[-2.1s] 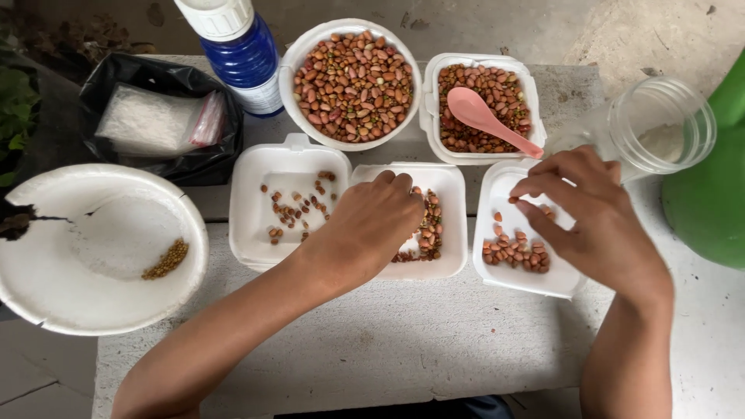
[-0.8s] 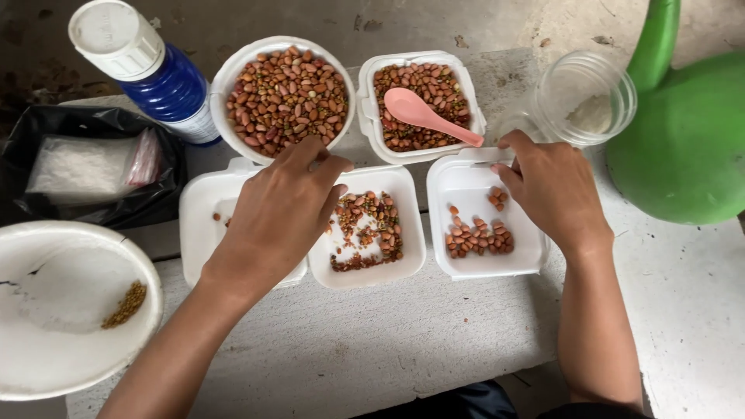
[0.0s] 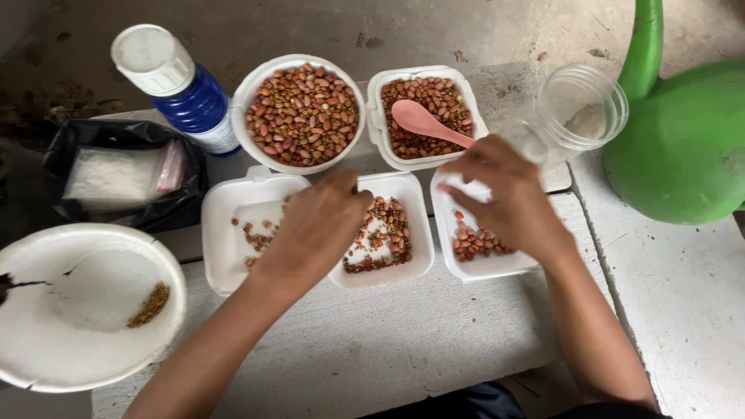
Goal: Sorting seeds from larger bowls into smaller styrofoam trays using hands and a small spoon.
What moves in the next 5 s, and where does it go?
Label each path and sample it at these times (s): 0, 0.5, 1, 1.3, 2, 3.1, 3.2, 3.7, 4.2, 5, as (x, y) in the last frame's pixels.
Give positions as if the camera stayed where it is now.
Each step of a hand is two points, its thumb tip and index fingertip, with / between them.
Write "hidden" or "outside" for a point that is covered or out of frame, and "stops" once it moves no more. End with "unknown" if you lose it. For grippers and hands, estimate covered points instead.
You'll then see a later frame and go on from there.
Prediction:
left hand: (345, 214)/(360, 212) (360, 211)/(367, 223) (350, 207)/(355, 227) (388, 219)/(390, 223) (427, 184)/(424, 173) (337, 193)/(342, 205) (339, 193)/(343, 205) (382, 216)/(388, 230) (434, 196)/(432, 190) (323, 226)/(334, 233)
right hand: (446, 187)/(435, 170) (404, 205)/(403, 202) (467, 219)/(457, 201) (466, 209)/(447, 192) (467, 185)/(461, 175) (403, 198)/(385, 201) (408, 197)/(390, 198) (491, 198)/(475, 183) (487, 193)/(478, 178) (364, 223)/(356, 223)

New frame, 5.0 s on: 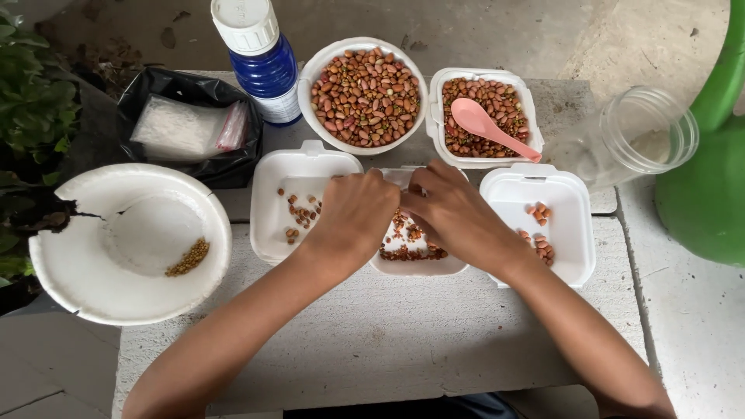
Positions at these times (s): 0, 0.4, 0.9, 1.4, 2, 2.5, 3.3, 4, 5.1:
left hand: (367, 209)/(377, 217) (366, 215)/(379, 217) (366, 224)/(373, 219) (378, 218)/(381, 216) (458, 223)/(460, 229) (370, 228)/(373, 244) (380, 225)/(388, 247) (419, 226)/(426, 241) (480, 212)/(488, 215)
right hand: (411, 211)/(403, 210) (407, 209)/(403, 207) (497, 209)/(494, 197) (569, 177)/(560, 167) (559, 188)/(544, 175) (458, 223)/(454, 215) (463, 220)/(462, 215) (458, 239)/(458, 235) (554, 184)/(549, 176)

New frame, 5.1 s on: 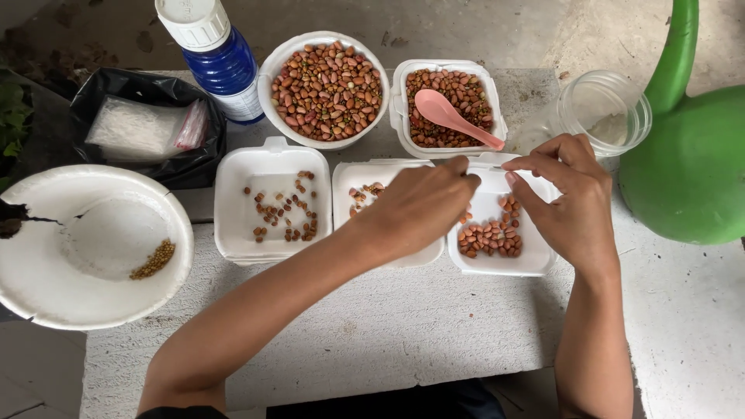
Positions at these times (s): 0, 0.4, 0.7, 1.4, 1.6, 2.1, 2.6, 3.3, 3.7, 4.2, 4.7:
left hand: (442, 203)/(451, 206) (381, 221)/(387, 238) (392, 225)/(394, 241) (416, 203)/(424, 199) (377, 196)/(381, 194) (357, 195)/(365, 203) (362, 188)/(369, 195) (409, 190)/(419, 191) (436, 201)/(446, 199) (337, 213)/(351, 223) (343, 221)/(358, 220)
right hand: (511, 172)/(506, 164) (470, 194)/(468, 181) (455, 204)/(450, 191) (472, 211)/(466, 195) (497, 201)/(491, 177) (462, 207)/(448, 191) (455, 210)/(444, 197) (440, 213)/(433, 192) (439, 208)/(432, 197) (510, 191)/(508, 185) (480, 196)/(472, 189)

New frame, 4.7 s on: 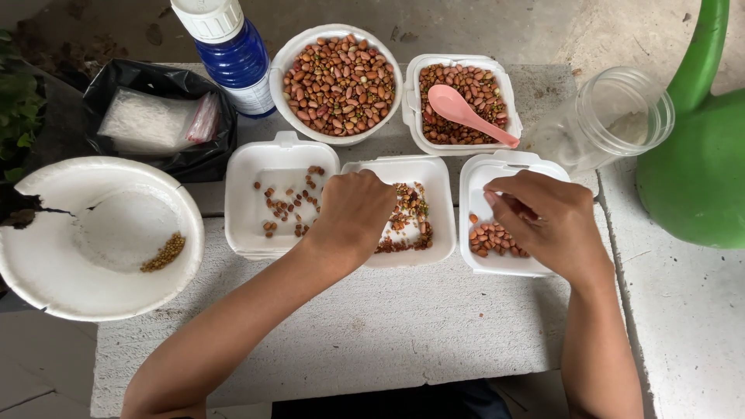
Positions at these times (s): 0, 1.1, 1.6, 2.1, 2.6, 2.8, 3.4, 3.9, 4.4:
left hand: (352, 217)/(368, 216) (363, 180)/(371, 192) (375, 192)/(384, 201) (409, 192)/(414, 197) (404, 200)/(406, 204) (376, 199)/(378, 206) (368, 200)/(366, 217) (385, 203)/(364, 210) (499, 200)/(477, 210)
right hand: (495, 195)/(487, 187) (505, 199)/(497, 195) (479, 200)/(464, 188) (444, 208)/(431, 196) (443, 210)/(437, 206) (473, 205)/(465, 199) (528, 179)/(521, 172) (525, 171)/(521, 172) (554, 151)/(547, 154)

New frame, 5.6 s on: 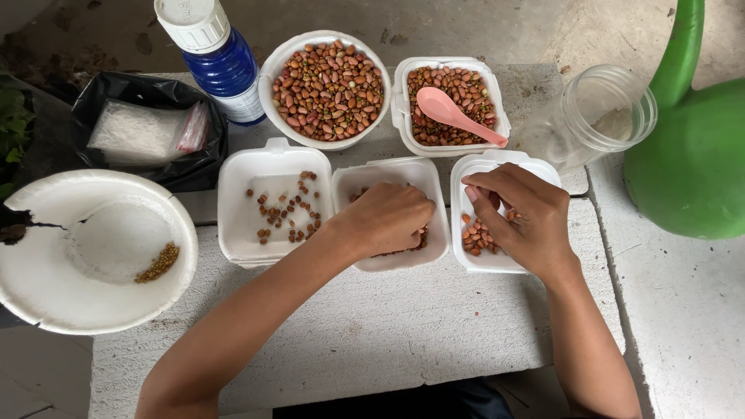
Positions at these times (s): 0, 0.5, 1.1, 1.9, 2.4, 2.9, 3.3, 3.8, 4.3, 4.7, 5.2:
left hand: (412, 228)/(408, 230) (429, 209)/(434, 199) (373, 207)/(376, 229) (376, 221)/(386, 228) (368, 215)/(379, 224) (270, 204)/(281, 204) (297, 194)/(301, 184) (353, 260)/(350, 253) (367, 273)/(349, 261) (342, 227)/(342, 219) (340, 219)/(347, 222)
right hand: (472, 185)/(466, 183) (450, 213)/(443, 204) (503, 187)/(500, 184) (478, 191)/(466, 185) (472, 195)/(462, 190) (423, 228)/(409, 226) (408, 225)/(398, 229) (390, 210)/(384, 204) (330, 191)/(330, 189) (377, 203)/(362, 204) (378, 178)/(362, 172)

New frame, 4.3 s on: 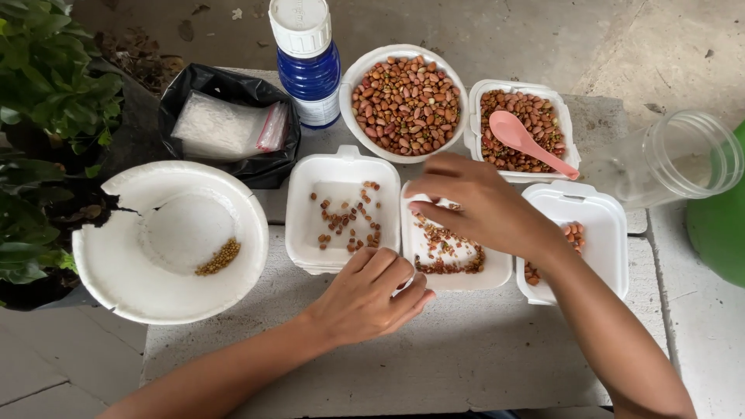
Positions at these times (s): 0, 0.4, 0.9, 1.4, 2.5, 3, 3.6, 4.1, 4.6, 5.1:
left hand: (433, 292)/(417, 279) (415, 243)/(415, 235) (401, 232)/(406, 236) (404, 225)/(407, 233) (327, 210)/(331, 208) (341, 218)/(346, 211) (381, 220)/(386, 233) (440, 205)/(441, 226) (450, 206)/(454, 219) (534, 229)/(531, 239)
right hand: (410, 207)/(410, 205) (441, 221)/(427, 220) (452, 198)/(437, 190) (388, 173)/(369, 171) (428, 216)/(415, 213) (443, 214)/(430, 209) (583, 249)/(573, 238) (523, 258)/(522, 254) (518, 253)/(504, 242) (611, 235)/(612, 226)

